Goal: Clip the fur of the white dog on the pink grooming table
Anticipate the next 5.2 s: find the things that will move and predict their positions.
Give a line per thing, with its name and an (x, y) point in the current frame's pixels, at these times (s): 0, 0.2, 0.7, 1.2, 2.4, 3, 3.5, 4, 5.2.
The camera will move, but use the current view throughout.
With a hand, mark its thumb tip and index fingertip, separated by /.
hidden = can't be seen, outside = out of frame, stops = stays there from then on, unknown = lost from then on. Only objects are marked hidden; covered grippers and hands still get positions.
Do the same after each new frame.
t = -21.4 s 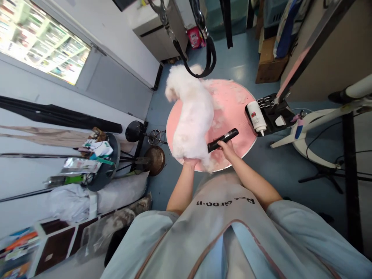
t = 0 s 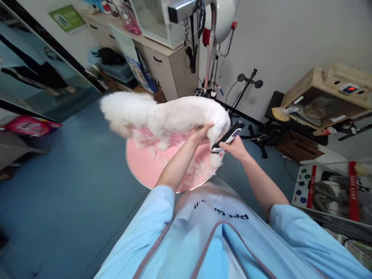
black electric hair clipper: (228, 137) (226, 156) (234, 138) (235, 138) (218, 141) (219, 141) (207, 145) hidden (222, 147)
small white dog: (171, 118) (178, 118) (185, 117) (188, 118) hidden (216, 123) (206, 125) stops
left hand: (216, 121)/(220, 129) (210, 121)/(217, 129) (204, 121)/(209, 133) (199, 124)/(208, 133) unknown
right hand: (219, 147)/(222, 143) (219, 158)/(220, 154) (226, 141)/(226, 140) (223, 145)/(220, 145) (216, 141)/(215, 138) (217, 139)/(215, 141) (207, 141)/(205, 144) unknown

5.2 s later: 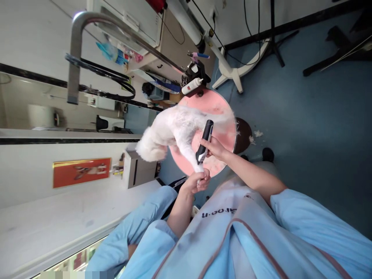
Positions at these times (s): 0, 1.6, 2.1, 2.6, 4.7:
black electric hair clipper: (205, 141) (195, 125) (184, 111) (155, 99) (195, 140)
small white dog: (174, 129) (170, 130) (170, 127) (168, 126) (172, 119)
left hand: (207, 176)/(204, 179) (214, 174)/(215, 173) (221, 163)/(225, 163) (230, 159)/(233, 153) (235, 141)/(233, 135)
right hand: (196, 141)/(203, 145) (189, 131)/(195, 127) (176, 121)/(182, 113) (162, 116)/(163, 107) (194, 147)/(198, 140)

